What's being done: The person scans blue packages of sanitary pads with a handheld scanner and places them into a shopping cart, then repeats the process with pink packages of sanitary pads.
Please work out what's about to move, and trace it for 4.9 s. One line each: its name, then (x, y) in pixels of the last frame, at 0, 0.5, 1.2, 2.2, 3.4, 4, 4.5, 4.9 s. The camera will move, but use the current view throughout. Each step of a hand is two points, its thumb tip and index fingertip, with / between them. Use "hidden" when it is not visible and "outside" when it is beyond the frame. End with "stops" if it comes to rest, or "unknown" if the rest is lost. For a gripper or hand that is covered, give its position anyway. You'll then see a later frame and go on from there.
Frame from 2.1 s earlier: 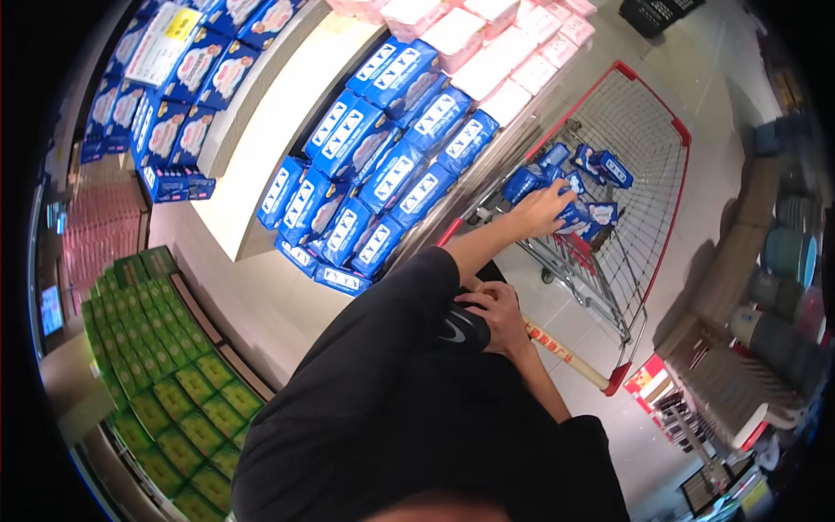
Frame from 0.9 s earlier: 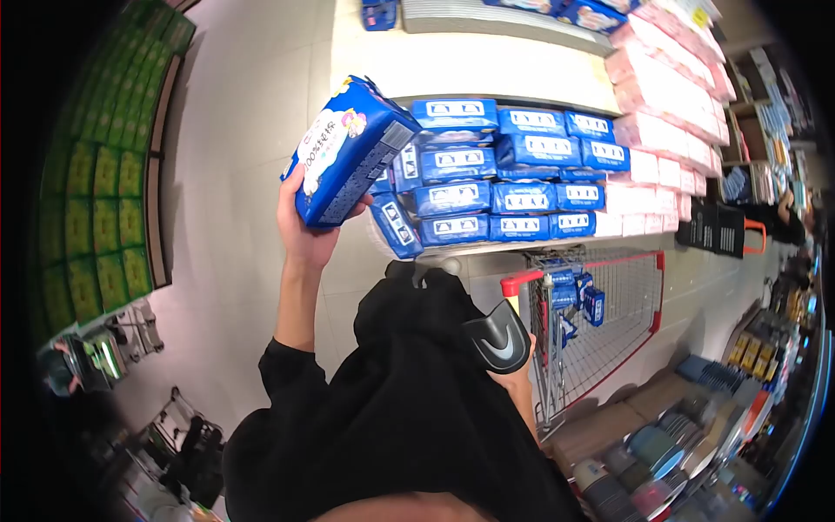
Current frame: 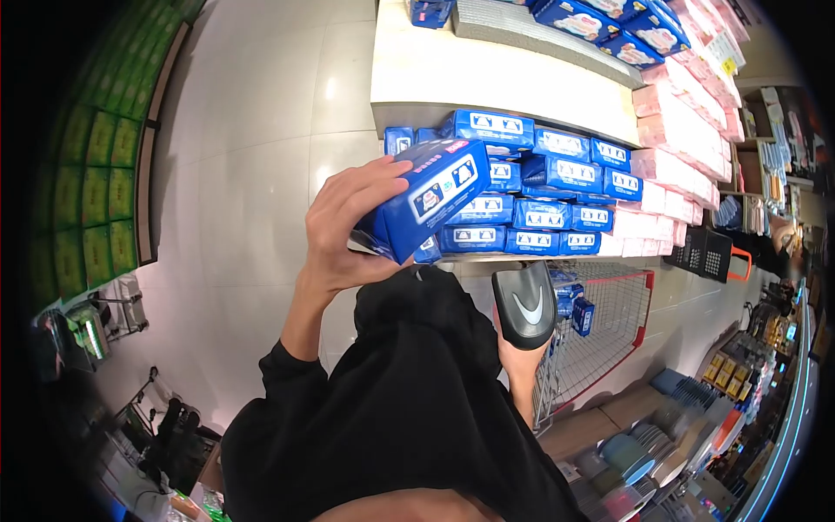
black handheld barcode scanner: (524, 305) (533, 303) (518, 323) (505, 338) (511, 326) (546, 308) (545, 306) (541, 314)
blue sanitary pad package: (425, 198) (402, 164) (560, 233) (612, 335) hidden hidden hidden hidden
blue sanitary pad package: (491, 128) (491, 128) (491, 128) (491, 128) (393, 123) (422, 185) (393, 161) (467, 192)
left hand: (408, 233)/(398, 176) (345, 149)/(375, 142) (561, 198)/(552, 167) (608, 313)/(619, 313) (332, 122)/(367, 114) (408, 224)/(411, 158) (382, 151)/(443, 142) (447, 150)/(445, 148)
right hand: (497, 313)/(522, 297) (504, 315)/(538, 297) (513, 342)/(522, 333) (505, 343)/(517, 333) (489, 340)/(509, 322) (515, 310)/(535, 290) (519, 312)/(549, 299) (528, 328)/(541, 319)

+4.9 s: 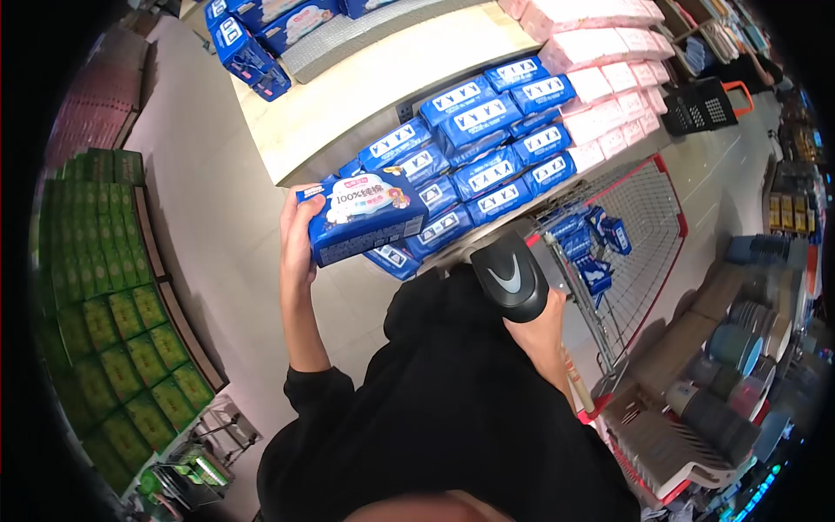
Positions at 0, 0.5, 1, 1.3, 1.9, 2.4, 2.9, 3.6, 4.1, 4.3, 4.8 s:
black handheld barcode scanner: (509, 275) (492, 293) (514, 307) (512, 309) (507, 307) (511, 309) (474, 301) (457, 290) (434, 304) (424, 318) (460, 320)
blue sanitary pad package: (363, 213) (461, 212) (612, 255) (605, 264) (617, 258) hidden hidden hidden hidden hidden hidden
blue sanitary pad package: (479, 123) (479, 123) (479, 123) (479, 123) (479, 123) (424, 145) (315, 243) (286, 342) (329, 251) (344, 255) (389, 244)
left hand: (317, 196)/(322, 191) (414, 176)/(415, 163) (611, 247)/(608, 229) (601, 267)/(602, 250) (505, 142)/(504, 121) (391, 154)/(385, 138) (267, 265)/(284, 250) (248, 310)/(263, 273) (286, 239)/(293, 226) (304, 235)/(313, 223) (353, 212)/(361, 202)
right hand: (502, 296)/(513, 280) (497, 319)/(505, 303) (523, 333)/(529, 311) (517, 316)/(525, 304) (517, 316)/(523, 308) (512, 319)/(513, 299) (464, 324)/(468, 301) (438, 311)/(448, 289) (439, 319)/(449, 305) (435, 333)/(447, 323) (464, 336)/(477, 327)

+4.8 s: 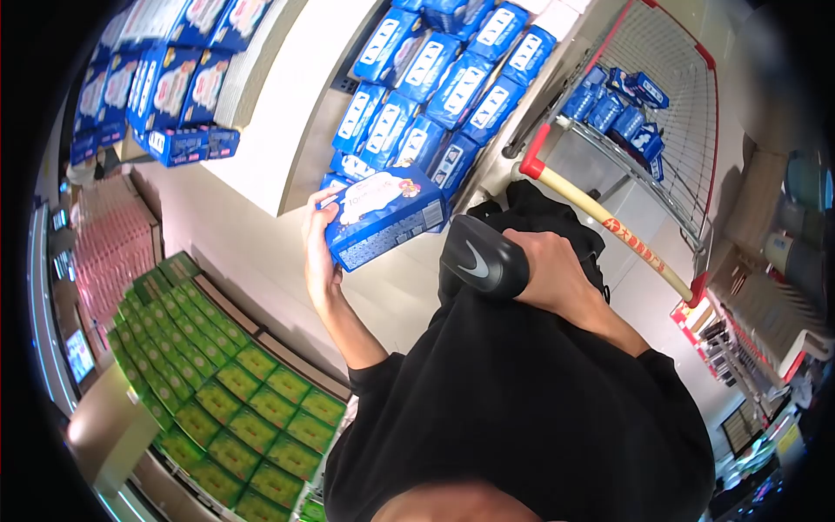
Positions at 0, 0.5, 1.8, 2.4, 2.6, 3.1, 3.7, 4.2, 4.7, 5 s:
black handheld barcode scanner: (484, 258) (563, 226) (545, 216) (551, 210) (555, 207) (523, 231) (542, 219) (498, 267) (520, 249) (559, 231)
blue sanitary pad package: (385, 214) (564, 102) (643, 111) hidden hidden hidden hidden hidden hidden hidden
blue sanitary pad package: (450, 10) (450, 10) outside (338, 171) (348, 197) (358, 230) (378, 244) (382, 231) (397, 208) (478, 148)
left hand: (330, 207)/(337, 192) (550, 108)/(533, 80) (463, 12)/outside (283, 208)/(297, 185) (288, 243)/(301, 216) (310, 294)/(275, 282) (276, 290)/(290, 271) (326, 232)/(329, 235) (360, 187)/(359, 191) (512, 126)/(491, 111)
right hand: (495, 274)/(506, 258) (575, 233)/(580, 217) (557, 215)/(560, 202) (554, 223)/(554, 194) (552, 222)/(556, 187) (524, 252)/(519, 225) (543, 244)/(543, 224) (512, 273)/(515, 253) (535, 259)/(542, 243) (571, 245)/(573, 221)

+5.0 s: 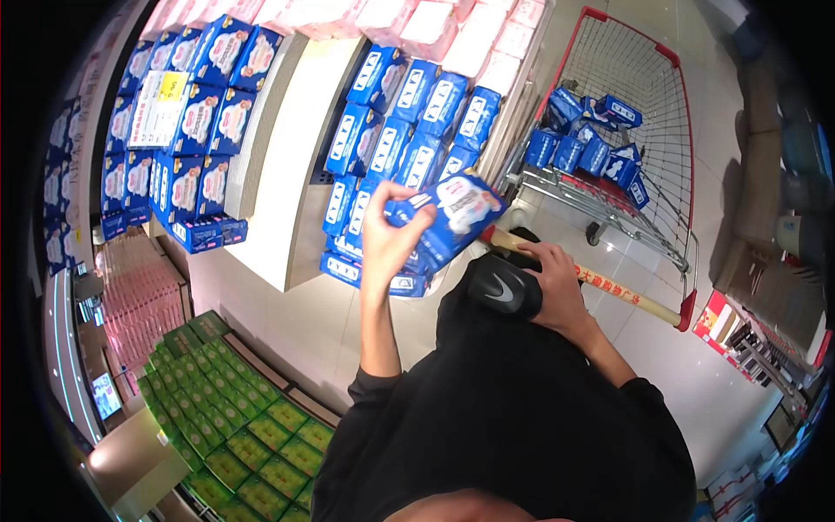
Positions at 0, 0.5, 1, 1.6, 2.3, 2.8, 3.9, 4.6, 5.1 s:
black handheld barcode scanner: (504, 287) (519, 277) (511, 275) (524, 280) (588, 299) (632, 250) (682, 148) (656, 124) (619, 99)
red-trimmed wire shopping cart: (611, 144) (611, 144) (611, 144) (608, 145) (612, 140) (641, 124) (650, 61) (645, 49) (625, 38)
blue sanitary pad package: (449, 215) (608, 156) (609, 49) stops
left hand: (430, 210)/(414, 200) (604, 170)/(602, 147) (495, 199)/(498, 189) (488, 213)/(498, 197) (513, 244)/(508, 241) (552, 195)/(546, 195) (614, 113)/(608, 115) (583, 92)/(574, 85) (567, 57)/(559, 43)
right hand: (516, 299)/(516, 276) (524, 284)/(521, 248) (521, 285)/(518, 263) (528, 286)/(526, 244) (582, 298)/(592, 277) (634, 256)/(639, 235) (674, 164)/(682, 141) (658, 136)/(659, 106) (619, 114)/(604, 89)

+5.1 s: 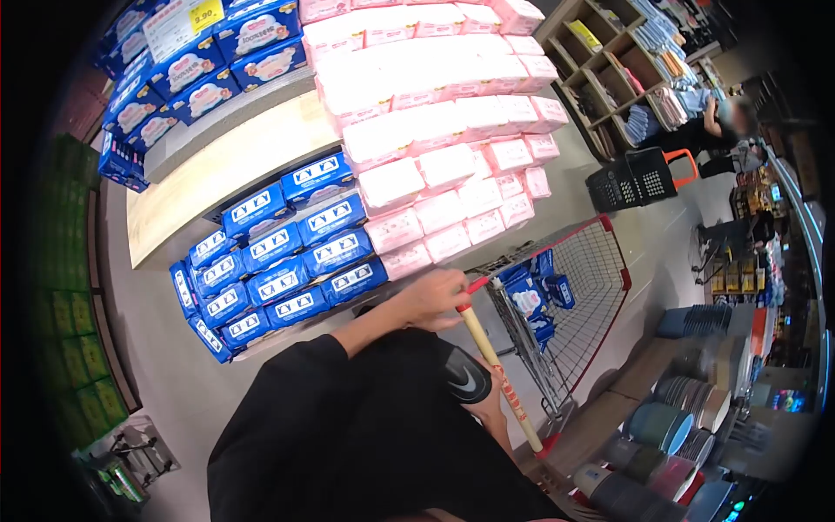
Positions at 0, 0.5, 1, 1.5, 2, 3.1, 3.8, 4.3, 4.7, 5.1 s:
black handheld barcode scanner: (463, 375) (404, 331) (394, 324) (397, 317) (410, 293) (410, 282) (414, 311) (478, 349) (479, 358) (480, 358)
pink sanitary pad package: (361, 99) (361, 98) (364, 101) (238, 167) (264, 231) (298, 238) (347, 259) (469, 268) (562, 319) (560, 323)
left hand: (458, 315)/(462, 303) (339, 118)/(322, 82) (352, 119)/(334, 85) (185, 170)/(211, 149) (213, 226)/(242, 209) (255, 223)/(283, 215) (325, 235)/(350, 235) (476, 246)/(481, 247) (578, 324)/(572, 304) (544, 324)/(554, 320)
right hand: (452, 384)/(459, 359) (412, 347)/(410, 327) (399, 339)/(399, 322) (397, 339)/(402, 319) (388, 316)/(404, 286) (389, 299)/(400, 284) (412, 336)/(423, 320) (476, 369)/(483, 357) (479, 374)/(490, 352) (476, 372)/(492, 347)

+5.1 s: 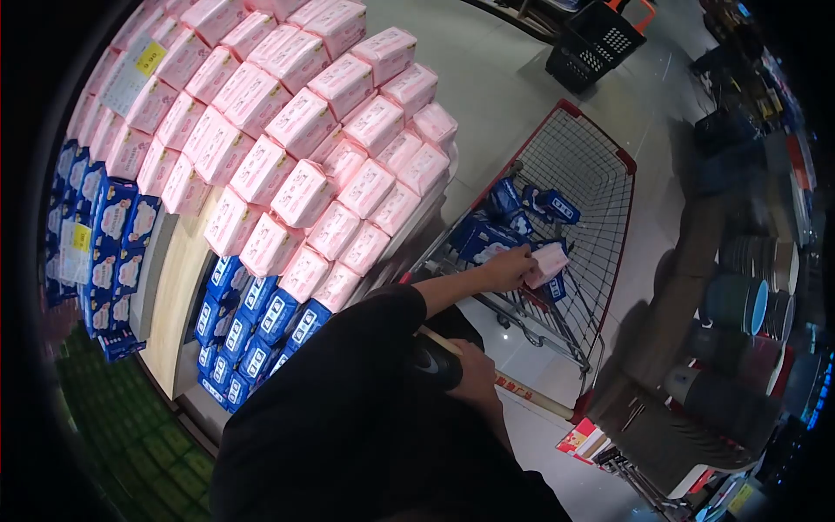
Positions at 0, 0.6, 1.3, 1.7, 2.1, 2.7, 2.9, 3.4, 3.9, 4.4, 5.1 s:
black handheld barcode scanner: (436, 361) (408, 371) (332, 373) (340, 372) (333, 355) (308, 349) (328, 341) (312, 348) (309, 374) (351, 370) (411, 361)
pink sanitary pad package: (187, 187) (187, 187) (185, 189) (171, 283) (211, 341) (198, 341) (205, 333) (225, 326) (256, 329) (299, 309) (513, 260)
left hand: (520, 279)/(531, 269) (187, 209)/(164, 197) (187, 215)/(172, 212) (148, 303)/(153, 285) (194, 352)/(201, 331) (199, 365)/(179, 337) (182, 347)/(193, 321) (195, 333)/(210, 314) (221, 330)/(242, 313) (264, 303)/(293, 289) (517, 262)/(513, 234)
right hand: (436, 378)/(447, 343) (400, 376)/(400, 352) (332, 381)/(327, 362) (334, 379)/(333, 363) (338, 373)/(331, 355) (310, 364)/(306, 353) (329, 365)/(330, 341) (314, 369)/(312, 358) (309, 388)/(310, 373) (352, 386)/(362, 370) (427, 378)/(431, 351)

